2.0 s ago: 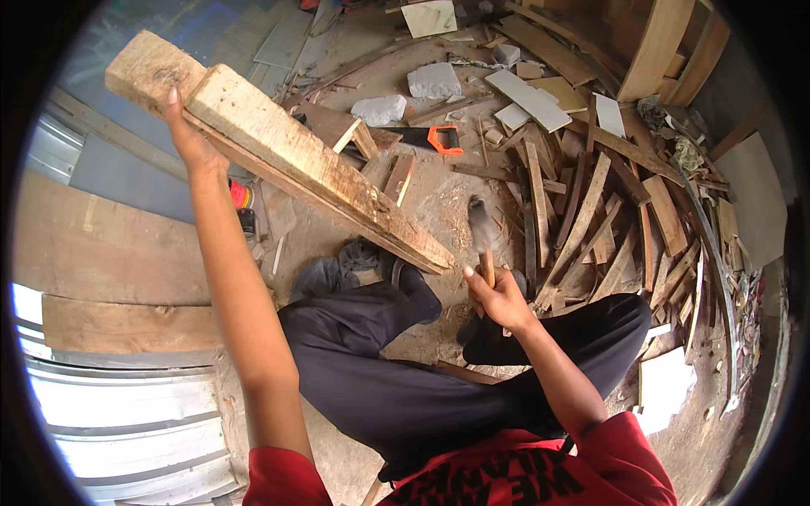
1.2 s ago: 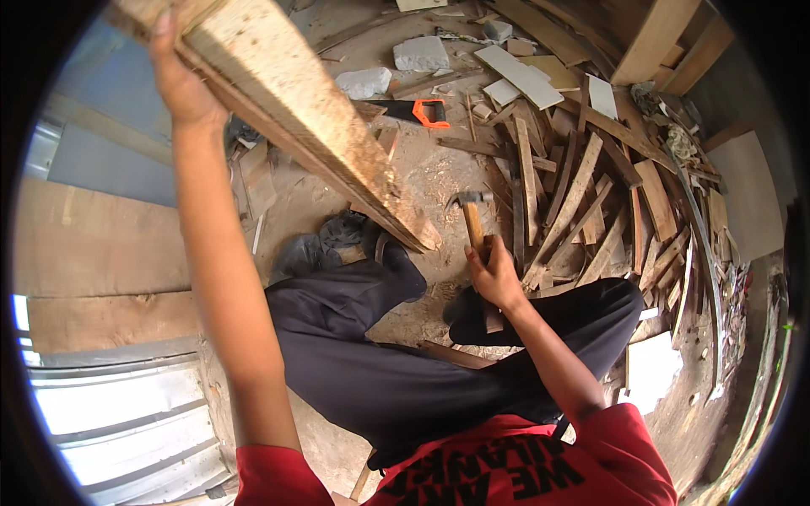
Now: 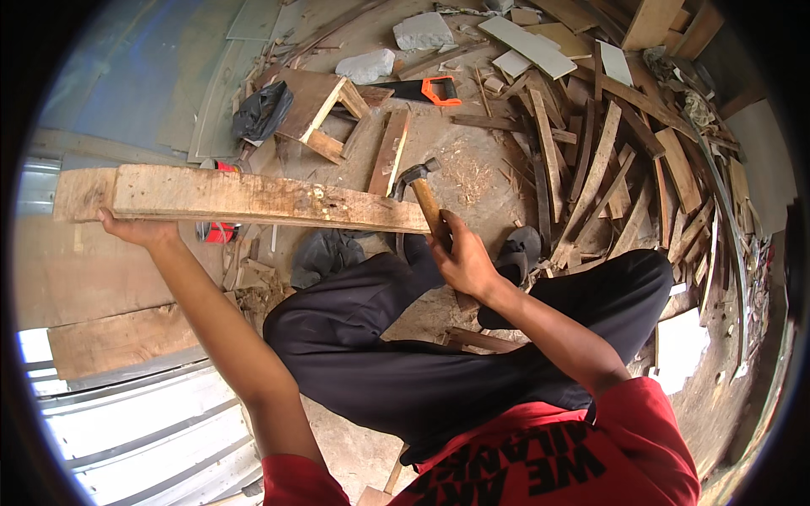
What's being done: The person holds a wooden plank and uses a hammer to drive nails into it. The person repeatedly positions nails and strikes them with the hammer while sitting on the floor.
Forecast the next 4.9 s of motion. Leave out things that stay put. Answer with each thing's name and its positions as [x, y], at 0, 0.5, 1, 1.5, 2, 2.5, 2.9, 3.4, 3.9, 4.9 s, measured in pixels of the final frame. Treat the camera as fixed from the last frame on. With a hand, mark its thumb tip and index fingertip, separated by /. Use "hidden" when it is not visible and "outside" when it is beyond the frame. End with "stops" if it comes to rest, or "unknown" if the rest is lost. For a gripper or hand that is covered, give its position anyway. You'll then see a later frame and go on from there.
long wooden plank: [259, 200] [257, 194] [274, 150] [295, 129] [270, 141] [276, 149] [277, 147] [281, 133] [276, 170] [394, 207]
claw hammer with wooden handle: [430, 209] [418, 203] [460, 212] [480, 198] [452, 228] [488, 170] [503, 157] [476, 191] [515, 218] [472, 187]
left hand: [102, 210]/[114, 174] [96, 203]/[111, 163] [96, 116]/[125, 75] [112, 79]/[143, 45] [103, 106]/[129, 74] [100, 122]/[127, 89] [100, 120]/[130, 82] [104, 100]/[133, 65] [93, 275]/[96, 169] [290, 271]/[305, 256]
right hand: [434, 239]/[444, 215] [423, 239]/[431, 208] [461, 229]/[461, 225] [477, 219]/[489, 194] [457, 245]/[461, 218] [474, 196]/[483, 171] [483, 181]/[499, 160] [464, 220]/[485, 192] [500, 225]/[502, 235] [467, 208]/[477, 200]

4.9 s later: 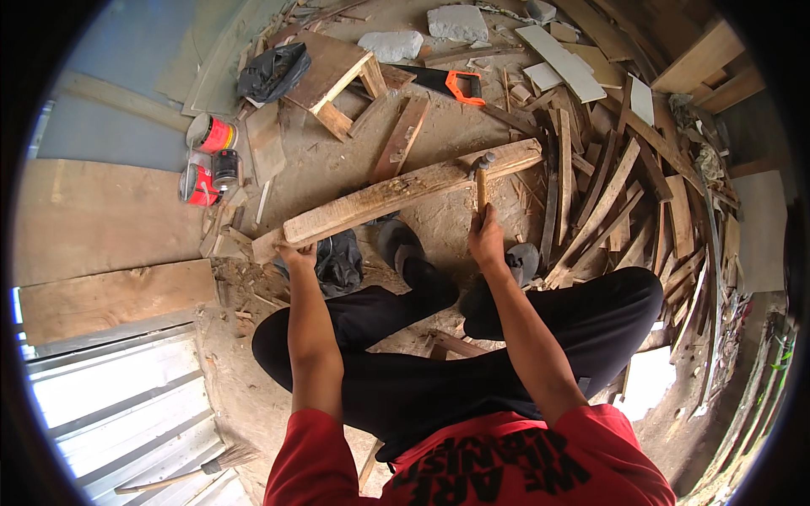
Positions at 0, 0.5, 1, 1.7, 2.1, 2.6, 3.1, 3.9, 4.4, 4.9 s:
long wooden plank: [392, 195] [406, 205] stops
claw hammer with wooden handle: [482, 192] [472, 187] [464, 182] [461, 202] [476, 133] [461, 134] [476, 228] [469, 186] [464, 201] [460, 189]
left hand: [273, 247]/[290, 233] [419, 203]/[397, 180] [431, 213]/[402, 189] stops
right hand: [474, 214]/[484, 206] [464, 218]/[474, 217] [466, 207]/[473, 216] [465, 230]/[473, 234] [466, 166]/[470, 175] [459, 168]/[467, 188] [483, 252]/[488, 253] [473, 218]/[481, 228] [469, 227]/[476, 227] [469, 213]/[477, 214]

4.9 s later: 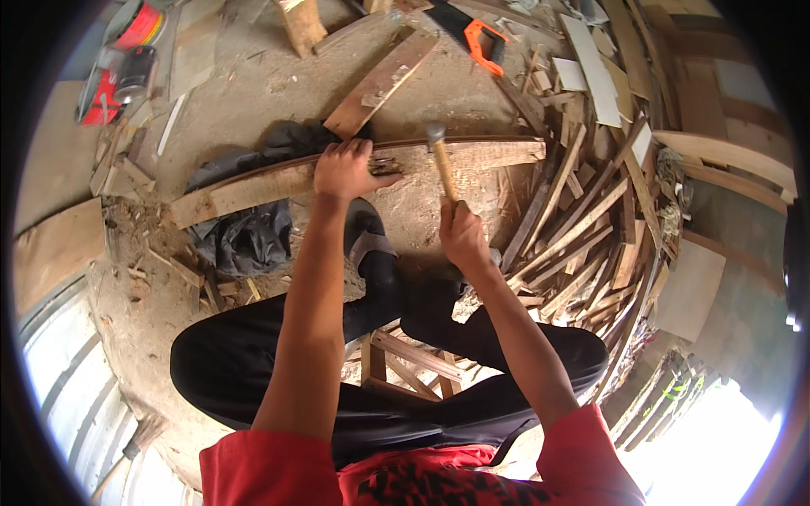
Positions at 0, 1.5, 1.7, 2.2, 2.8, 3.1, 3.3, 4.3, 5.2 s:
claw hammer with wooden handle: [444, 167] [501, 104] [454, 174] [503, 79] [470, 160] [569, 43] [444, 220] [480, 142] [455, 159]
right hand: [447, 201]/[456, 204] [490, 161]/[474, 182] [455, 215]/[462, 207] [488, 152]/[481, 147] [477, 202]/[473, 226] [560, 96]/[516, 133] [458, 248]/[460, 267] [485, 183]/[484, 205] [457, 197]/[476, 194]

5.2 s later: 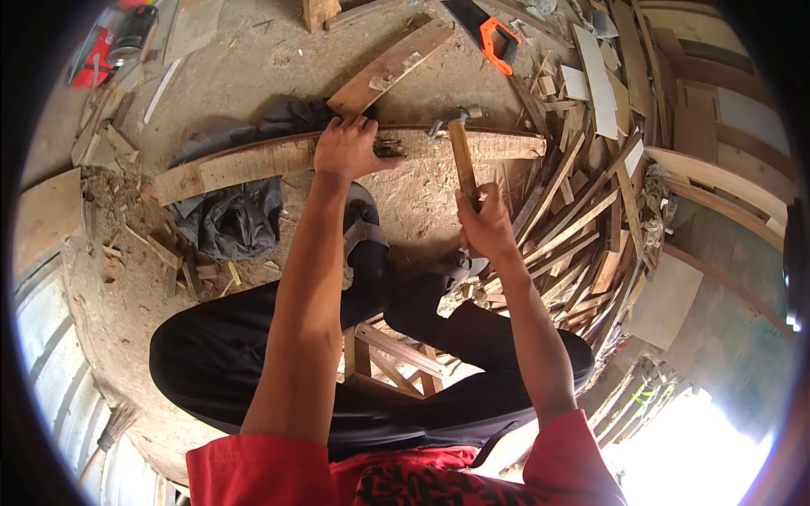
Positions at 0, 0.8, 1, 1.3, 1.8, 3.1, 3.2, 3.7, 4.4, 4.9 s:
long wooden plank: [367, 148] [370, 149] [369, 149] [371, 150] [373, 143] [417, 147] [421, 148] [401, 148] stops
claw hammer with wooden handle: [462, 158] [464, 157] [468, 154] [485, 162] [462, 141] [494, 117] [490, 117] [511, 190] [503, 151] [498, 158]
left hand: [398, 164]/[367, 131] [402, 167]/[369, 131] [401, 166]/[368, 133] [398, 166]/[370, 131] [392, 160]/[365, 122] [422, 165]/[438, 140] [420, 166]/[436, 140] [442, 121]/[436, 117] [435, 53]/[427, 47] [446, 36]/[440, 35]
right hand: [460, 196]/[478, 195] [458, 211]/[479, 191] [470, 202]/[484, 187] [498, 201]/[506, 195] [488, 176]/[496, 167] [483, 150]/[499, 140] [480, 151]/[496, 141] [492, 217]/[500, 225] [483, 177]/[484, 188] [479, 177]/[473, 194]

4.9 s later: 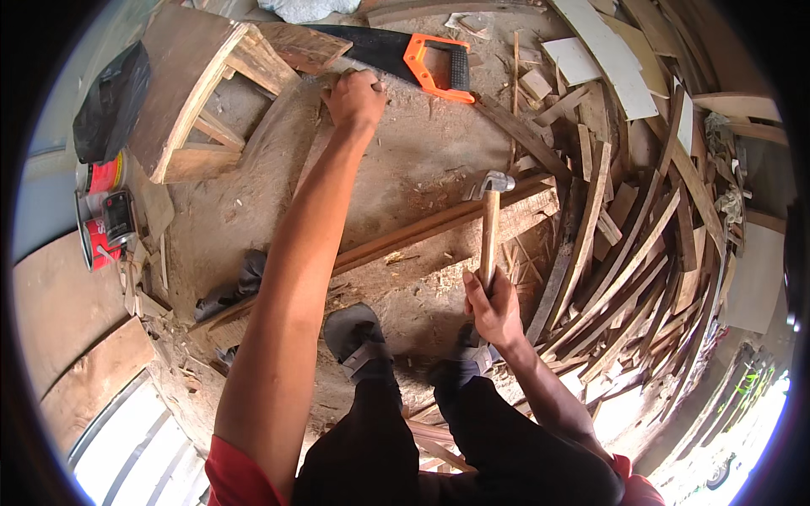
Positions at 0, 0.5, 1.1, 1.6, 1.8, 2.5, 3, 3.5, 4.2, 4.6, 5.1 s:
long wooden plank: [386, 259] [386, 259] [386, 259] [386, 259] [386, 259] [386, 259] [386, 259] [386, 259] [360, 271] stops
claw hammer with wooden handle: [490, 230] [488, 250] [475, 298] [471, 312] [473, 328] [476, 328] [474, 322] [481, 315] [475, 307] stops
small metal nail: hidden [404, 228] [415, 285] [413, 279] [410, 278] [406, 277] [408, 277] [410, 279] [404, 277] [404, 277] hidden
left hand: [377, 87]/[371, 90] [394, 236]/[396, 221] [412, 279]/[413, 277] [407, 270]/[409, 273] [403, 267]/[407, 272] [407, 268]/[412, 277] [407, 268]/[410, 278] [403, 279]/[391, 270] [408, 282]/[394, 235] [409, 276]/[396, 240] [408, 275]/[396, 241]
right hand: [464, 273]/[471, 287] [465, 298]/[472, 309] [457, 345]/[468, 349] [467, 353]/[480, 346] [480, 360]/[496, 346] [507, 337]/[525, 309] [504, 332]/[527, 305] [520, 325]/[529, 300] [515, 307]/[527, 277] [515, 303]/[522, 273] [509, 310]/[528, 284]

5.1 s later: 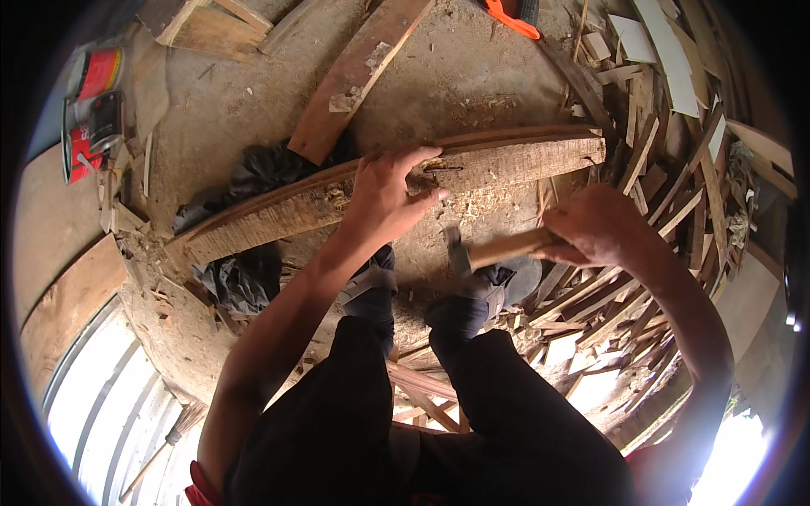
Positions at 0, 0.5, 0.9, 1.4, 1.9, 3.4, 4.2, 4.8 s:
long wooden plank: [382, 182] [380, 183] [382, 181] [384, 180] [383, 181] [377, 181] [364, 188] [362, 185]
claw hammer with wooden handle: [502, 249] [508, 236] [503, 254] [508, 260] [503, 245] [539, 245] [430, 137] [502, 179]
left hand: [441, 192]/[436, 152] [445, 189]/[437, 150] [444, 190]/[435, 151] [443, 184]/[436, 151] [426, 180]/[435, 147] [419, 200]/[435, 144] [426, 196]/[426, 164] [407, 167]/[395, 158]
right hand: [541, 254]/[564, 231] [544, 250]/[565, 228] [548, 246]/[567, 221] [546, 254]/[565, 230] [540, 257]/[562, 236] [509, 237]/[511, 240] [379, 112]/[410, 126] [569, 83]/[542, 126]

